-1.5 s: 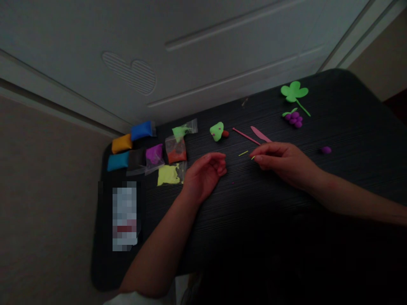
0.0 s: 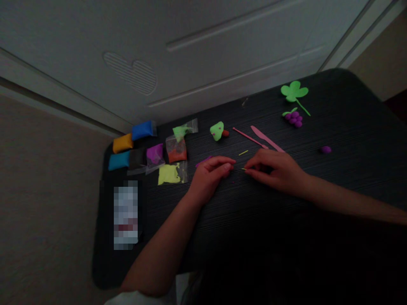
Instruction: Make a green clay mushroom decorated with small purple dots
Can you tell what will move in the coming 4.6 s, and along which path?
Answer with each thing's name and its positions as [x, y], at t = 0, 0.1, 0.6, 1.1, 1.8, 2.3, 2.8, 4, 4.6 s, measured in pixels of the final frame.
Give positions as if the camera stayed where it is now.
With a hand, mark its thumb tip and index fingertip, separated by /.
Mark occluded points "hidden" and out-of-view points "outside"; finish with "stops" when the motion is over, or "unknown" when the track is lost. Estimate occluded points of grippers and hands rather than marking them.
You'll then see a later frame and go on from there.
pink plastic clay knife: [267, 140] [267, 140] [267, 140] [266, 137] [248, 172] [255, 178] stops
right hand: [250, 173]/[245, 170] [250, 173]/[246, 170] [251, 171]/[247, 167] [271, 140]/[270, 138] [259, 184]/[249, 172] [262, 188]/[255, 175] stops

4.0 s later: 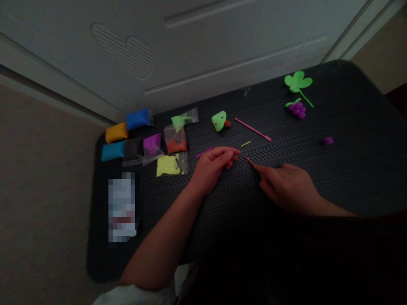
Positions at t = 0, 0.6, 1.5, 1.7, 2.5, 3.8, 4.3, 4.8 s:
pink plastic clay knife: [256, 167] [257, 167] [270, 150] [272, 149] hidden hidden hidden hidden
right hand: [265, 181]/[257, 169] [265, 180]/[258, 168] [277, 159]/[271, 149] [278, 156]/[274, 147] [252, 156]/[247, 156] [255, 147]/[252, 145] [253, 146]/[254, 145] [252, 149]/[249, 147]

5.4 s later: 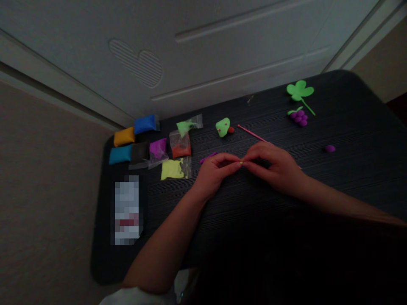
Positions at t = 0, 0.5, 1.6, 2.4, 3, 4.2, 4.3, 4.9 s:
larger yellow clay piece: [242, 163] [235, 157] [238, 160] [233, 163] [228, 167] [249, 147] [249, 146] [250, 150]
left hand: [242, 166]/[241, 162] [236, 160]/[238, 159] [237, 161]/[246, 164] [215, 143]/[238, 141] [215, 148]/[233, 135] [212, 150]/[231, 143] stops
right hand: [247, 166]/[243, 165] [251, 164]/[241, 155] [245, 167]/[240, 162] [242, 165]/[237, 162] [236, 170]/[231, 168] [252, 152]/[245, 143] [253, 150]/[244, 143] [248, 155]/[250, 150]

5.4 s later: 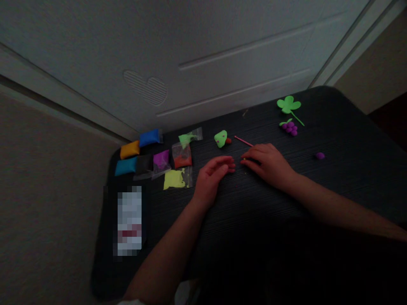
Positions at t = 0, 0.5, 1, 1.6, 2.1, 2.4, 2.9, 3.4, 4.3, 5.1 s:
left hand: [227, 166]/[232, 159] [238, 190]/[238, 183] [237, 190]/[239, 184] [233, 186]/[237, 181] [230, 185]/[230, 179] [231, 185]/[232, 179] [231, 185]/[233, 180] [231, 185]/[232, 181] [231, 186]/[232, 181] [231, 186]/[231, 178]
right hand: [244, 163]/[243, 160] [242, 162]/[243, 160] [250, 162]/[243, 159] [259, 153]/[254, 150] [252, 172]/[246, 172] [250, 175]/[244, 176] [251, 173]/[244, 172] [251, 172]/[242, 166] [256, 167]/[251, 147] [254, 168]/[250, 148]

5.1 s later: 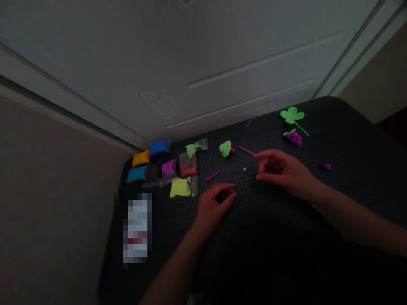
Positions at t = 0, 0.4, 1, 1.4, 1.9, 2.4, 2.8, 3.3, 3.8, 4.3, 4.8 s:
left hand: [235, 195]/[235, 187] [235, 195]/[235, 186] [235, 195]/[235, 186] [235, 195]/[235, 186] [238, 198]/[242, 190] [237, 197]/[240, 188] [237, 197]/[239, 188] [235, 195]/[233, 181] [234, 193]/[226, 175] stops
right hand: [258, 179]/[254, 158] [259, 174]/[255, 156] [257, 178]/[253, 156] [257, 180]/[253, 157] [255, 176]/[249, 166] [255, 180]/[245, 167] [254, 182]/[243, 169] [252, 187]/[240, 173] [252, 187]/[240, 172] [252, 186]/[239, 168] [251, 186]/[241, 167]

